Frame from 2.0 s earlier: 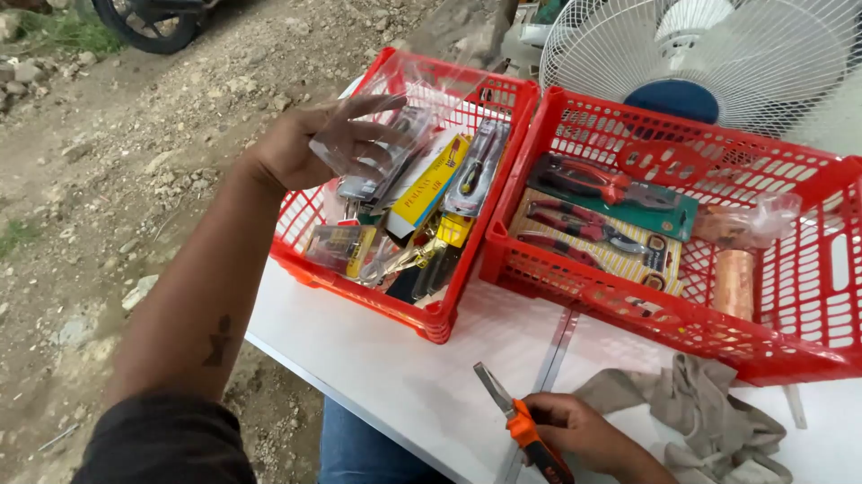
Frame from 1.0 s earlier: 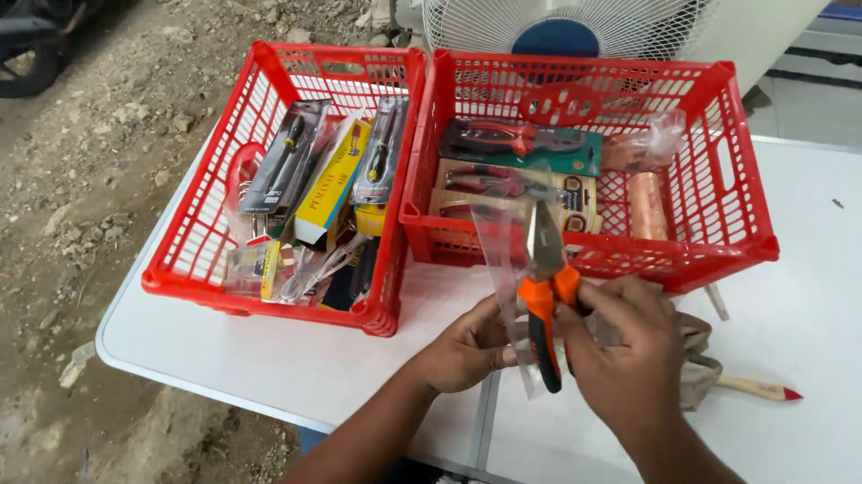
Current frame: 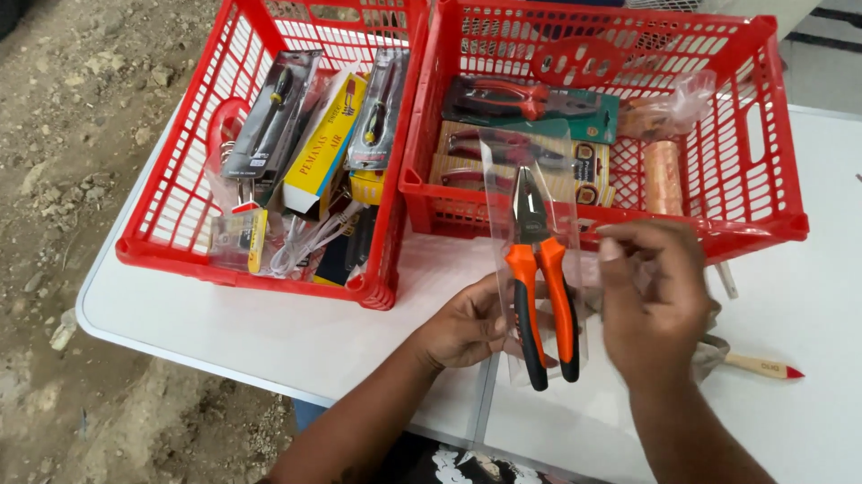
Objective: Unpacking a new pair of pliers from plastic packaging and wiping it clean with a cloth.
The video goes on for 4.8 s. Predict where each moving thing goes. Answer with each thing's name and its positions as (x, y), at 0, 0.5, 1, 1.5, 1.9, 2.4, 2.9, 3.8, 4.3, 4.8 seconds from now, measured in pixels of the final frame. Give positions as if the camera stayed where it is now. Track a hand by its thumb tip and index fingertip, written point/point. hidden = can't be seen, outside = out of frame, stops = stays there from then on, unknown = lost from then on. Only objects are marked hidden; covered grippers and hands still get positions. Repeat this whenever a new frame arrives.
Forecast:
orange and black pliers: (536, 258) (529, 252) (612, 234) (724, 289) (732, 330) (735, 326) (726, 308) (736, 292) (736, 287) (736, 281)
narrow clear plastic blister: (535, 249) (537, 198) (296, 58) (259, 117) (278, 108) (315, 88) (301, 102) hidden hidden hidden
screwdriver in grey blister pack: (272, 113) (272, 113) (272, 113) (272, 113) (267, 111) (319, 102) (305, 111) (303, 89) stops
long yellow cardboard box: (323, 141) (323, 141) (323, 141) (323, 141) (323, 141) (341, 146) (340, 143) (345, 140) (325, 130) (325, 130)
crumpled translucent plastic bag: hidden hidden hidden hidden hidden hidden hidden (217, 193) (241, 147) (236, 156)
yellow and grey blade pack: (242, 239) (242, 239) (242, 239) (242, 239) (242, 239) (242, 239) (242, 239) (242, 239) (242, 239) (257, 264)
left hand: (507, 327)/(544, 278) (506, 315)/(510, 237) (300, 120)/(258, 64) (188, 174)/(198, 129) (251, 176)/(235, 176) (316, 155)/(325, 146) (249, 195)/(249, 195) (283, 128)/(312, 113) (284, 198)/(273, 181) (289, 235)/(266, 209)
right hand: (609, 244)/(610, 233) (521, 345)/(546, 246) (602, 309)/(570, 269) (735, 294)/(691, 282) (738, 276)/(716, 304) (743, 272)/(715, 291) (726, 270)/(701, 293) (719, 263)/(689, 292) unknown

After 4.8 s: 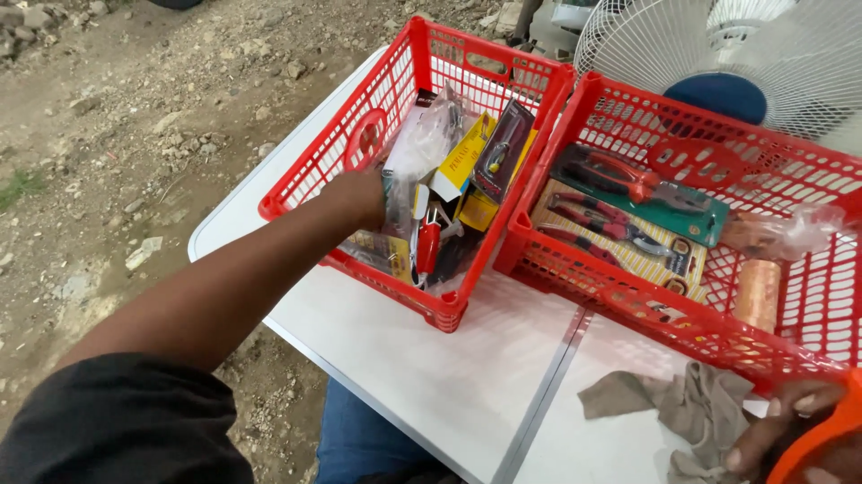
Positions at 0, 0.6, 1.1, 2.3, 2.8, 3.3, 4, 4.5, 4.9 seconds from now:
orange and black pliers: (838, 422) (837, 422) (848, 415) (845, 412) outside outside (829, 344) (748, 342) (707, 364)
wide clear plastic blister: hidden hidden hidden (341, 80) outside (861, 263) (731, 330) (683, 344) (648, 348)
left hand: (389, 235)/(376, 207) (376, 227)/(359, 206) (385, 206)/(361, 197) (321, 43)/(287, 55) (436, 59)/(445, 83) (677, 345)/(667, 353) (545, 369)/(555, 371) (509, 425)/(513, 411) (589, 439)/(629, 338)
right hand: (838, 445)/(800, 402) (812, 465)/(796, 405) (791, 457)/(790, 397) (784, 442)/(786, 395) (802, 410)/(791, 379) outside (754, 347)/(773, 343) (689, 351)/(701, 361) (655, 378)/(647, 368)

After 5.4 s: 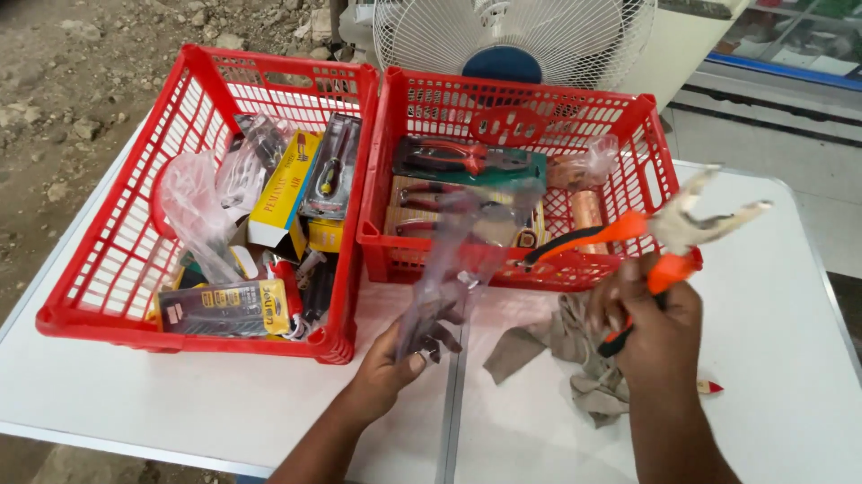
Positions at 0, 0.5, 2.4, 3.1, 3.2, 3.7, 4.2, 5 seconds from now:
orange and black pliers: (652, 246) (614, 292) (787, 281) (717, 262) (723, 265) (625, 271) (581, 283) (656, 312)
wide clear plastic blister: (458, 269) (438, 259) (479, 312) (453, 319) (439, 319) (374, 287) (364, 303) (408, 305)
left hand: (421, 351)/(450, 300) (420, 357)/(434, 300) (440, 362)/(415, 302) (428, 368)/(413, 308) (425, 366)/(412, 309) (408, 355)/(394, 305) (414, 357)/(404, 325) (428, 365)/(424, 319)
right hand: (623, 270)/(628, 294) (632, 308)/(630, 278) (758, 231)/(771, 264) (658, 242)/(687, 283) (660, 244)/(688, 284) (606, 274)/(630, 287) (567, 291)/(603, 272) (621, 276)/(658, 279)

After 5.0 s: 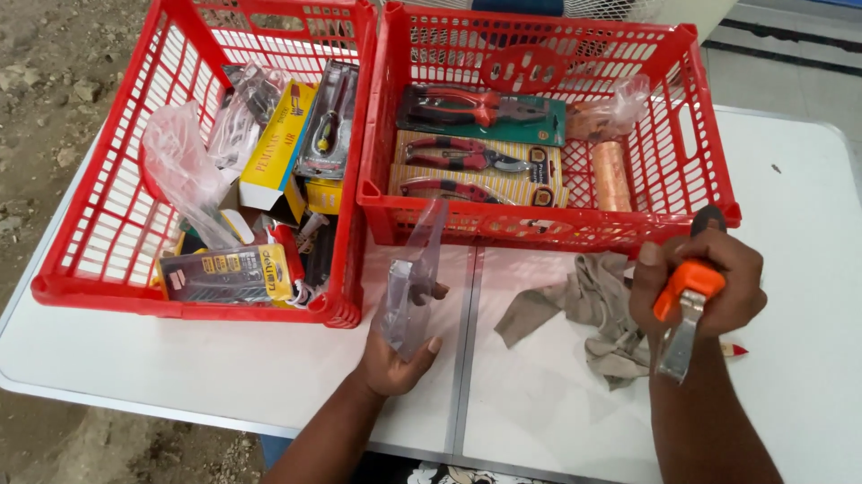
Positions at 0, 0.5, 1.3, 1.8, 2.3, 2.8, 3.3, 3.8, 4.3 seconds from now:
orange and black pliers: (691, 282) (648, 294) (565, 292) (584, 278) (519, 296) (528, 320) (563, 325) (570, 322) (574, 329)
wide clear plastic blister: (415, 276) (382, 272) (367, 275) (410, 267) (388, 253) (362, 243) (383, 243) (404, 246) (400, 245)
left hand: (437, 338)/(432, 290) (432, 330)/(420, 289) (437, 323)/(420, 287) (442, 324)/(426, 270) (435, 312)/(425, 279) (433, 312)/(418, 274) (434, 313)/(421, 275) (440, 316)/(431, 281) (435, 316)/(429, 278)
right hand: (652, 242)/(695, 245) (626, 245)/(657, 252) (543, 318)/(517, 279) (643, 233)/(570, 274) (497, 304)/(497, 272) (477, 320)/(489, 304) (483, 305)/(495, 295) (474, 288)/(498, 308) (485, 305)/(495, 316)

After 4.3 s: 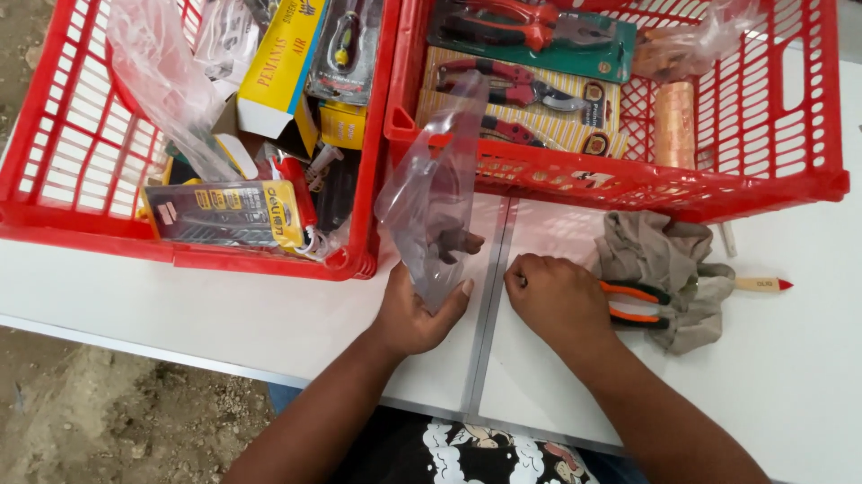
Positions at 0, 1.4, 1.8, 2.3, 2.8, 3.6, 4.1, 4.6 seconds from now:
orange and black pliers: (617, 301) (731, 380) (811, 398) (587, 321) (553, 312) (503, 298) (509, 303) (554, 297)
wide clear plastic blister: (434, 195) (490, 201) (500, 206) (504, 220) (364, 203) (374, 182) (415, 185) (514, 258)
grey cloth: (663, 273) (632, 317) (653, 319) (650, 316) (639, 306) (614, 281) (652, 316) (652, 316)
left hand: (470, 281)/(465, 236) (507, 328)/(497, 238) (478, 333)/(496, 235) (491, 364)/(512, 268) (438, 342)/(440, 246) (441, 313)/(449, 240) (383, 286)/(445, 218) (515, 350)/(538, 295)
right hand: (516, 266)/(525, 279) (736, 244)/(753, 334) (804, 225)/(807, 281) (613, 204)/(608, 236) (465, 263)/(460, 243) (594, 306)/(596, 272) (515, 327)/(529, 287) (538, 330)/(587, 282)

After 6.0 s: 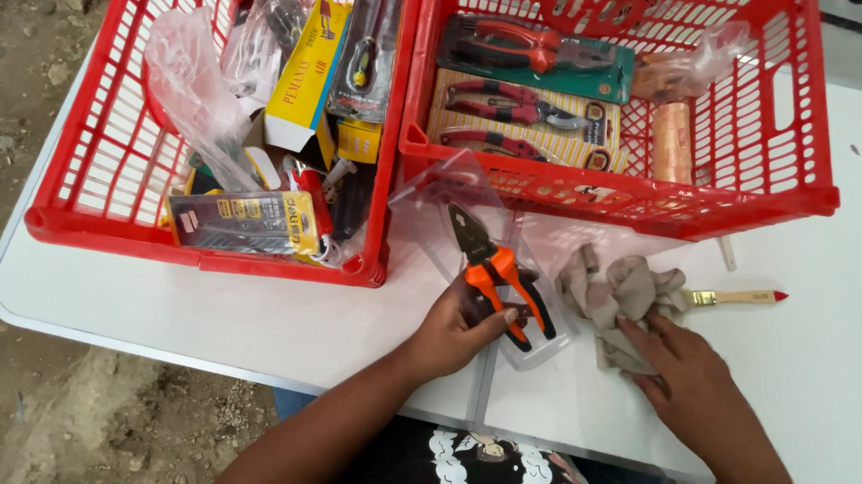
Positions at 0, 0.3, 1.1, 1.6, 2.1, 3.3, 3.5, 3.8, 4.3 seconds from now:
orange and black pliers: (493, 272) (494, 274) (494, 273) (495, 275) (484, 270) (494, 274) (486, 269) (474, 254) (457, 245)
wide clear plastic blister: (485, 255) (487, 256) (487, 254) (485, 252) (470, 242) (465, 252) (459, 251) (463, 249) (452, 237)
grey cloth: (620, 302) (621, 325) (642, 383) (572, 339) (538, 306) (529, 301) (518, 295) (502, 279) (485, 274)
wooden paintbrush with red tip: (725, 297) (730, 315) (721, 316) stops
left hand: (512, 312)/(520, 277) (516, 315)/(519, 271) (515, 314)/(515, 270) (518, 314)/(519, 274) (513, 319)/(511, 264) (518, 334)/(523, 293) (514, 330)/(519, 288) (511, 326)/(514, 283) (507, 324)/(502, 280)
right hand: (631, 380)/(624, 317) (652, 380)/(633, 329) (630, 385)/(665, 381) (557, 341)/(605, 325) (535, 360)/(549, 320) (515, 317)/(525, 315) (504, 315)/(515, 309) (492, 303)/(494, 296) (480, 301)/(482, 300)

